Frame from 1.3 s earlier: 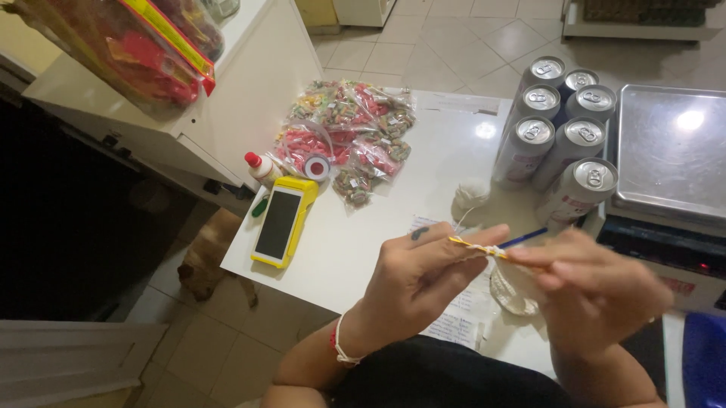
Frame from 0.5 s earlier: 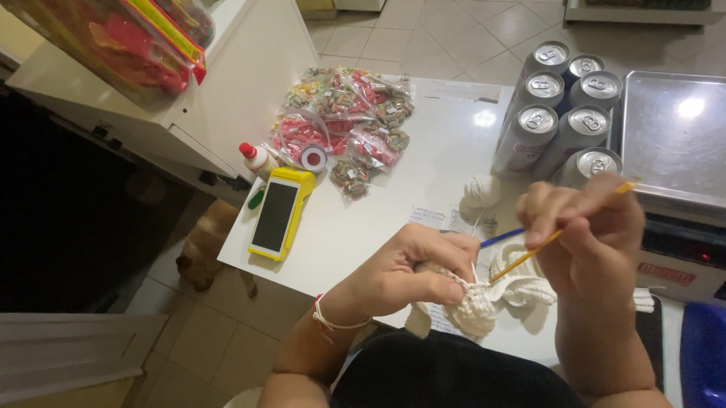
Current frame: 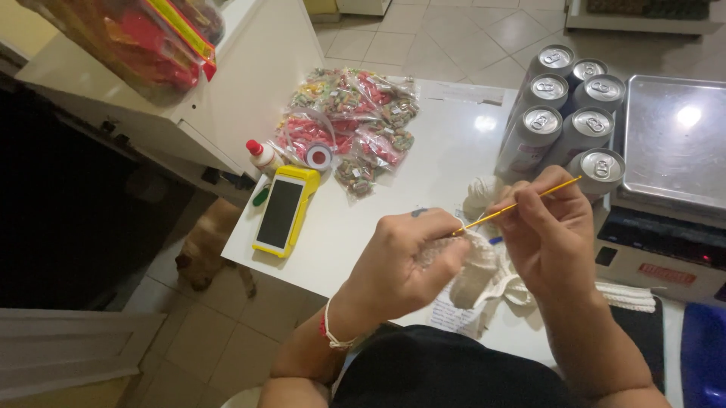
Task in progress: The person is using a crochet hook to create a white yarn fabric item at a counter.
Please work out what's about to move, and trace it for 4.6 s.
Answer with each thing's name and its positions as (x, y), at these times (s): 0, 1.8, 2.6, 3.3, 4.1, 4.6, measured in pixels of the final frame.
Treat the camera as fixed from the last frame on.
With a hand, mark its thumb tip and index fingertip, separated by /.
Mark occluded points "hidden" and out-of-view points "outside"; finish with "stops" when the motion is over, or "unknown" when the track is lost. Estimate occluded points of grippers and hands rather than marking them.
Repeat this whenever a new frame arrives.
gold crochet hook: (516, 205) (280, 212) (246, 251) (361, 200) (414, 166) (430, 188)
white crocheted strip: (482, 278) (315, 242) (311, 251) (376, 239) (411, 244) (403, 231)
white yarn ball: (483, 193) (483, 193) (296, 175) (493, 167) (483, 193) (483, 193)
left hand: (464, 244)/(464, 247) (231, 221)/(249, 225) (249, 225)/(251, 241) (312, 196)/(299, 219) (376, 174)/(371, 200) (380, 183)/(380, 203)
right hand: (522, 196)/(528, 203) (350, 211)/(349, 182) (330, 228)/(322, 192) (524, 200)/(516, 181) outside (383, 206)/(384, 188)

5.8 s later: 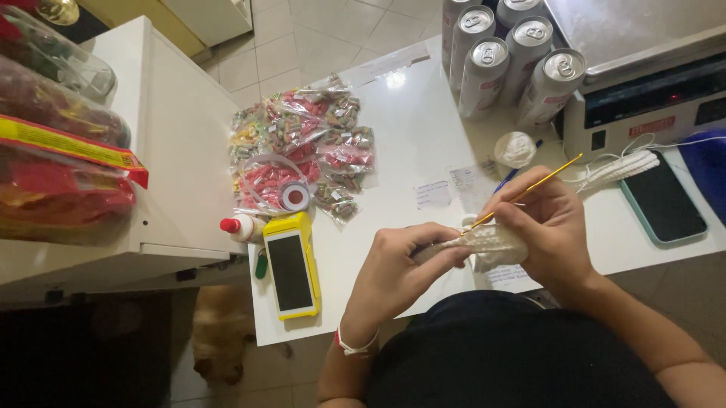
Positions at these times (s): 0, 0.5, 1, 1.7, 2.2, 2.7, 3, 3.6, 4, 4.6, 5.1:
gold crochet hook: (523, 194) (565, 216) (514, 273) (546, 213) (533, 239) (527, 246) (550, 213) (552, 209) (509, 210) (567, 249) (529, 246)
white crocheted strip: (488, 243) (496, 242) (497, 220) (481, 238) (490, 223) (489, 225) (483, 242) (469, 257) (474, 253) (498, 220) (497, 216)
left hand: (469, 250)/(469, 242) (464, 250)/(465, 238) (461, 241)/(455, 239) (457, 251)/(462, 244) (462, 237)/(462, 233) (478, 249)/(482, 227) (471, 250)/(471, 247) (464, 264)/(463, 270) (469, 252)/(466, 254) (471, 240)/(468, 231) (478, 239)/(476, 224)
right hand: (495, 205)/(501, 199) (521, 225)/(549, 217) (477, 262)/(492, 259) (515, 221)/(548, 209) (506, 237)/(533, 234) (491, 258)/(514, 252) (520, 223)/(544, 213) (532, 220)/(548, 211) (507, 203)/(517, 209) (534, 239)/(562, 245) (490, 251)/(502, 249)

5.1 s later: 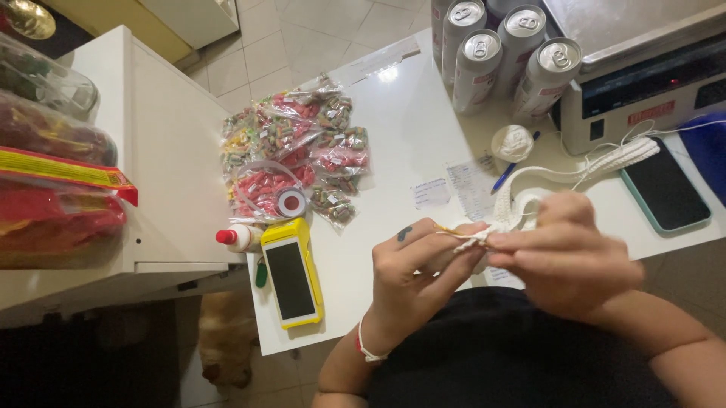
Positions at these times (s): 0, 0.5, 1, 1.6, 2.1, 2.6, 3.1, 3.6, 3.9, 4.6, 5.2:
gold crochet hook: (533, 254) (548, 204) (519, 273) (553, 203) (528, 200) (505, 217) (563, 206) (540, 281) (520, 264) (572, 214) (574, 251)
white crocheted strip: (499, 224) (489, 239) (510, 217) (485, 258) (467, 278) (481, 245) (490, 239) (495, 216) (497, 216) (482, 256) (509, 214)
left hand: (480, 249)/(477, 234) (467, 247)/(467, 241) (470, 227)/(458, 233) (472, 265)/(473, 264) (462, 275)/(464, 280) (471, 247)/(465, 241) (466, 249)/(460, 237) (464, 237)/(451, 235) (469, 242)/(461, 231) (465, 258)/(465, 254) (473, 238)/(463, 234)
right hand: (492, 260)/(506, 258) (532, 207)/(545, 206) (508, 273)/(499, 258) (537, 213)/(550, 204) (518, 203)/(527, 197) (496, 220)/(490, 218) (532, 205)/(553, 204) (496, 266)/(516, 261) (488, 260)/(500, 253) (550, 219)/(564, 211) (540, 248)/(565, 242)

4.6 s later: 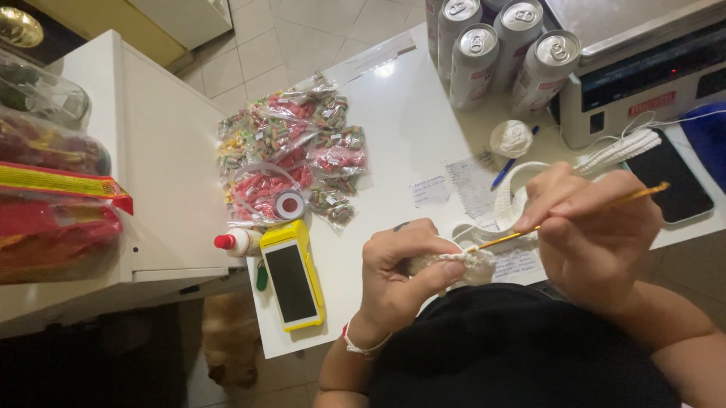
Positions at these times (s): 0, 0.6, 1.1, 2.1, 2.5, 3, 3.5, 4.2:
gold crochet hook: (569, 218) (572, 254) (587, 242) (585, 221) (586, 287) (534, 280) (593, 237) (549, 274)
white crocheted strip: (479, 261) (505, 217) (501, 222) (495, 228) (511, 227) (523, 222) (501, 237) (511, 219)
left hand: (462, 263)/(462, 258) (469, 243)/(459, 238) (471, 249)/(467, 245) (479, 255)/(469, 241) (477, 246)/(465, 240) (484, 247)/(479, 236) (479, 258)/(481, 237) (470, 225)/(453, 240)
right hand: (547, 223)/(561, 214) (538, 251)/(563, 245) (548, 228)/(576, 246) (555, 222)/(584, 208) (537, 279)/(576, 277) (509, 280)/(526, 279) (570, 245)/(591, 230) (531, 274)/(532, 264)

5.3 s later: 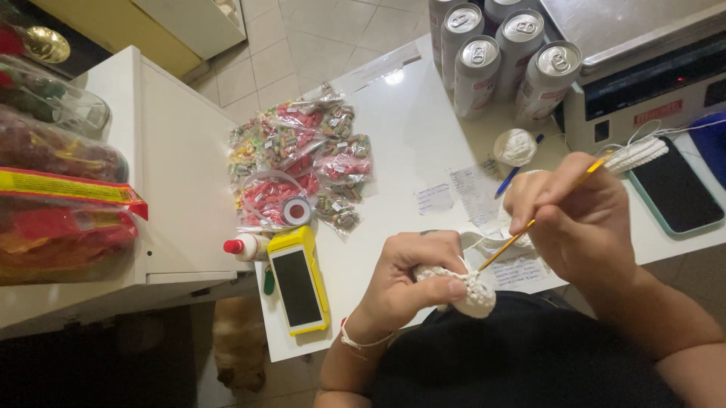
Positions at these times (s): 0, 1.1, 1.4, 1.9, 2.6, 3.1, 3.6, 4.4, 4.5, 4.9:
gold crochet hook: (542, 215) (577, 280) (510, 290) (567, 205) (522, 256) (557, 205) (507, 204) (564, 273) (546, 289) (526, 234)
white crocheted strip: (476, 286) (507, 228) (507, 227) (503, 230) (507, 219) (487, 266) (490, 252) (502, 222) (502, 222) (492, 224)
left hand: (467, 284)/(470, 287) (475, 248)/(471, 239) (468, 239)/(460, 237) (466, 244)/(465, 234) (473, 236)/(468, 224) (472, 268)/(472, 265) (474, 255)/(470, 255) (467, 239)/(463, 232) (464, 234)/(457, 231) (469, 243)/(466, 234)
right hand: (540, 212)/(548, 205) (542, 271)/(577, 274) (492, 282)/(508, 287) (543, 209)/(558, 199) (495, 271)/(501, 261) (549, 209)/(560, 201) (512, 192)/(521, 199) (531, 266)/(547, 263) (518, 283)/(529, 275) (510, 243)/(516, 239)

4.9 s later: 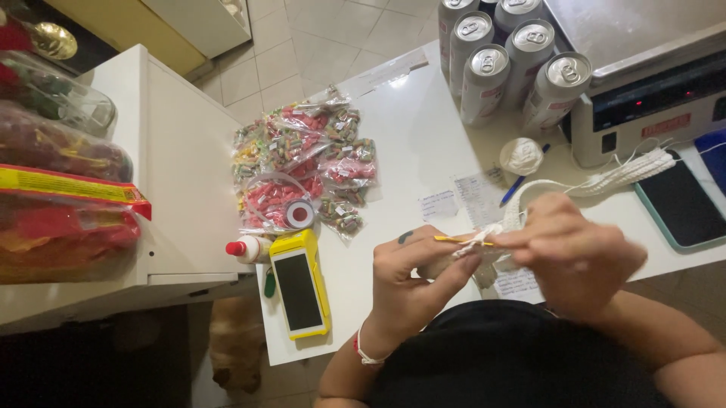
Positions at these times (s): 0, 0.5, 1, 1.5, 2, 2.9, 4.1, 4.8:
gold crochet hook: (533, 247) (520, 216) (520, 272) (556, 221) (511, 211) (526, 302) (555, 230) (541, 199)
white crocheted strip: (499, 236) (495, 252) (506, 229) (479, 273) (481, 265) (504, 233) (497, 229) (485, 248)
left hand: (476, 254)/(472, 245) (476, 254)/(473, 248) (469, 242)/(465, 234) (463, 274)/(464, 273) (472, 266)/(469, 268) (469, 239)/(461, 244) (463, 224)/(453, 229) (462, 254)/(466, 251)
right hand: (517, 255)/(523, 252) (527, 204)/(536, 206) (497, 281)/(503, 270) (547, 226)/(560, 216) (515, 196)/(523, 209) (508, 297)/(516, 285) (523, 231)/(531, 227) (537, 203)/(546, 196)

